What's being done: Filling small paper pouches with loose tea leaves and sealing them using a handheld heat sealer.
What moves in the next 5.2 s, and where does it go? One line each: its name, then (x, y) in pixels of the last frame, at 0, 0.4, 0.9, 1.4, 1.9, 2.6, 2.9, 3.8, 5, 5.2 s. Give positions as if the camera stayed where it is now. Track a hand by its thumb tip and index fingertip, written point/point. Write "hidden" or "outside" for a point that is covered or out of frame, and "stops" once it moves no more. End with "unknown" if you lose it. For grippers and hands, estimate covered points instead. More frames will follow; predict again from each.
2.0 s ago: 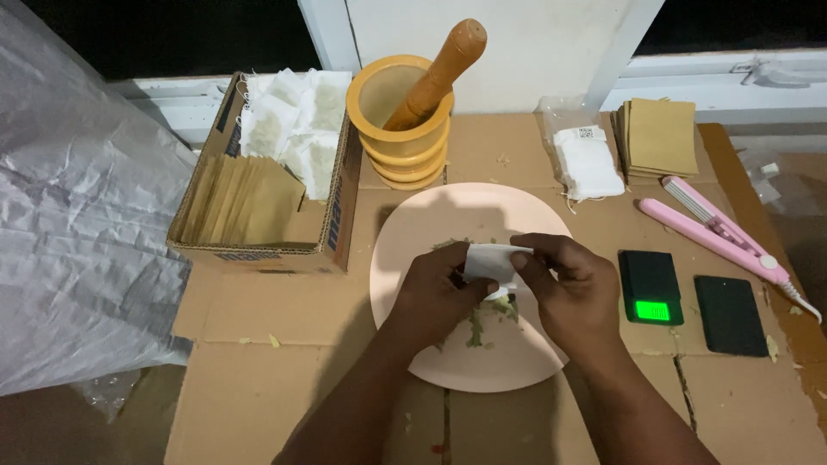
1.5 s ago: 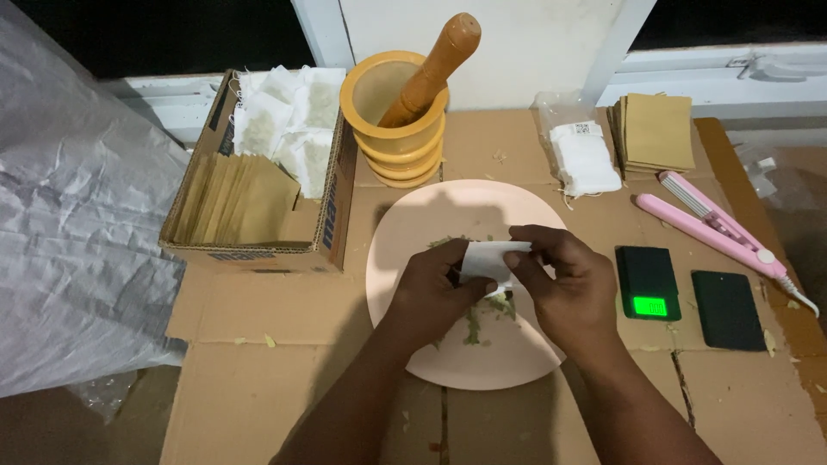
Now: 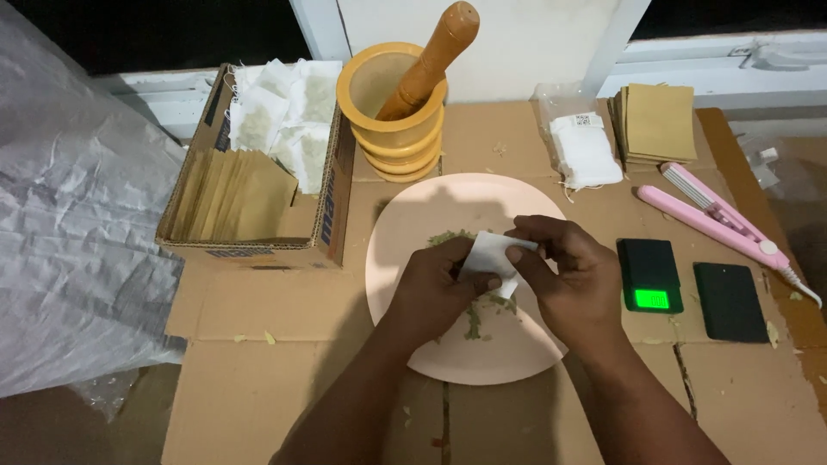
small white tea pouch: (498, 261) (498, 261) (496, 265) (495, 263) (495, 260) (491, 259) (490, 260) (492, 260) (637, 241) (670, 245)
left hand: (495, 273)/(492, 255) (489, 259)/(487, 253) (486, 254)/(487, 255) (484, 253)/(483, 253) (482, 253)/(482, 253) (475, 246)/(477, 239) (468, 246)/(471, 238) (469, 245)/(471, 238) (465, 238)/(464, 237) (464, 238)/(464, 238)
right hand: (509, 249)/(522, 220) (514, 249)/(527, 220) (507, 251)/(517, 224) (511, 250)/(520, 223) (514, 251)/(522, 222) (511, 250)/(518, 224) (511, 252)/(518, 225) (519, 246)/(525, 220) (668, 227)/(678, 204) (703, 230)/(712, 210)

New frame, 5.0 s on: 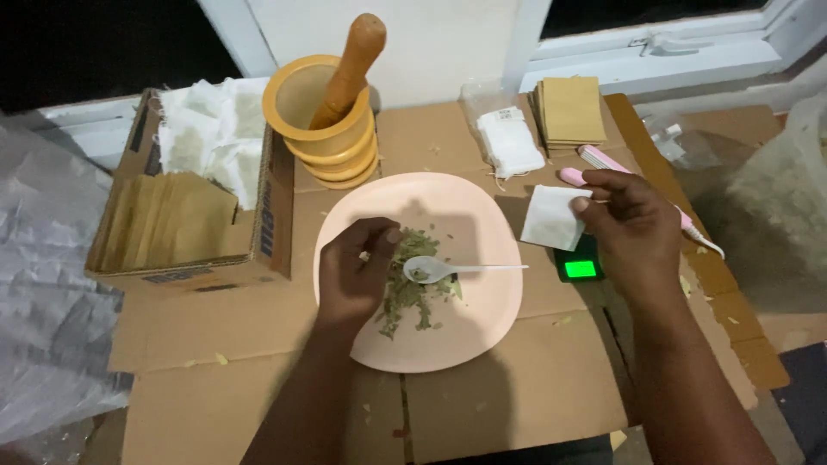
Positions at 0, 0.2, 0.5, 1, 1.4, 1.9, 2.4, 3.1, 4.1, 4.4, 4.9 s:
small white tea pouch: (554, 217) (584, 218) (586, 225) (580, 230) stops
right hand: (577, 201)/(582, 179) (607, 200)/(612, 182) (604, 204)/(611, 181) (592, 208)/(592, 185) (635, 191)/(643, 173) (649, 190)/(655, 173) (647, 190)/(650, 175) (646, 191)/(649, 177) (646, 191)/(646, 177) (644, 189)/(646, 175) (596, 203)/(598, 188)

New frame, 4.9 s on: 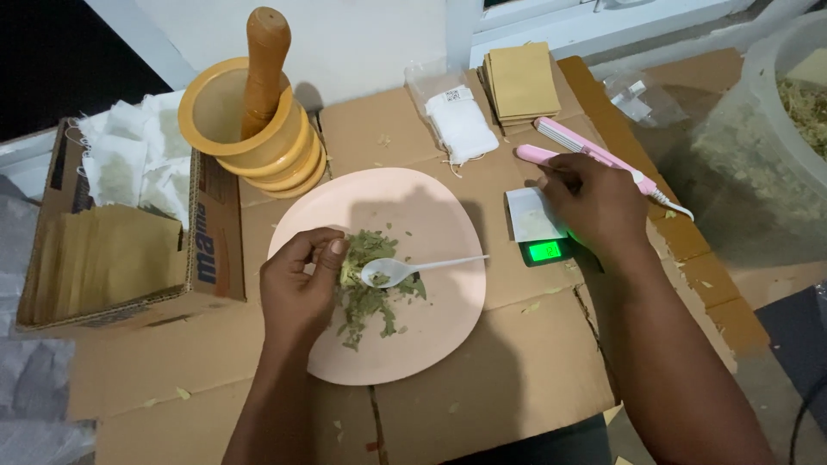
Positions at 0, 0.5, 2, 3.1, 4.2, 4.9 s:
small white tea pouch: (535, 214) (521, 190) (358, 242) stops
left hand: (338, 239)/(341, 233) (364, 250)/(364, 238) (343, 249)/(345, 248) (341, 251)/(343, 255) (348, 252)/(351, 249) (351, 253)/(353, 250)
right hand: (549, 180)/(551, 163) (543, 174)/(551, 145) (549, 216)/(546, 222) (633, 229)/(585, 216) (604, 228)/(580, 207) (579, 218)/(569, 233)

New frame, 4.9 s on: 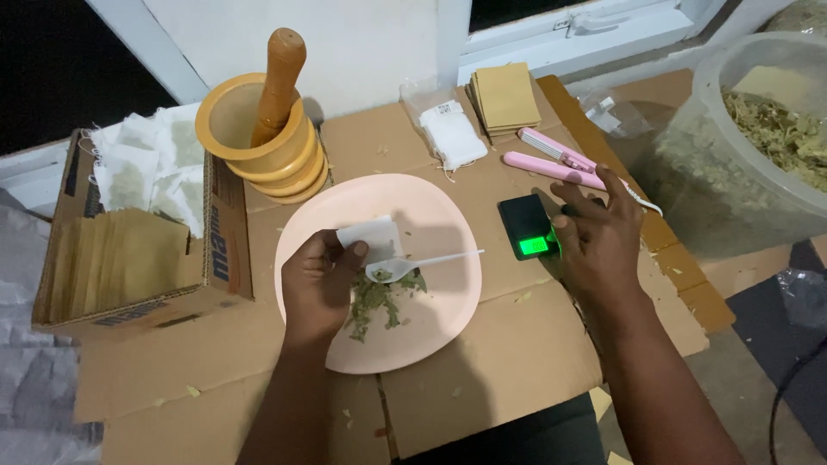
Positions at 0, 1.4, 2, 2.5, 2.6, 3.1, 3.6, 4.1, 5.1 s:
small white tea pouch: (370, 242) (457, 208) (530, 204) (527, 209) stops
left hand: (361, 246)/(362, 243) (364, 245)/(363, 236) (362, 245)/(361, 235) (362, 246)/(362, 237) (361, 246)/(361, 234) stops
right hand: (563, 209)/(555, 226) (482, 202)/(483, 156) (531, 188)/(534, 152) (537, 192)/(536, 165) (543, 185)/(541, 163) (590, 167)/(590, 152) (591, 164)/(592, 152) (579, 171)/(584, 155) (535, 180)/(536, 159)

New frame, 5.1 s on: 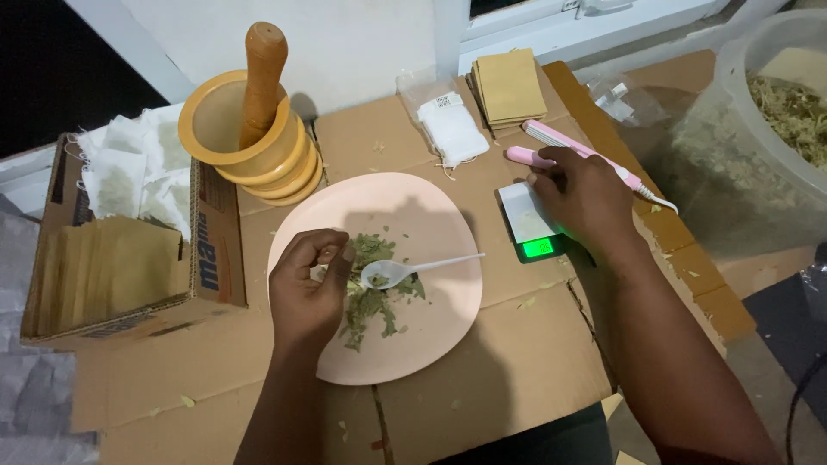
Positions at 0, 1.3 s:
small white tea pouch: (529, 212) (475, 184)
left hand: (347, 248)/(348, 236) (378, 265)/(365, 238)
right hand: (539, 180)/(541, 157) (503, 175)/(511, 135)

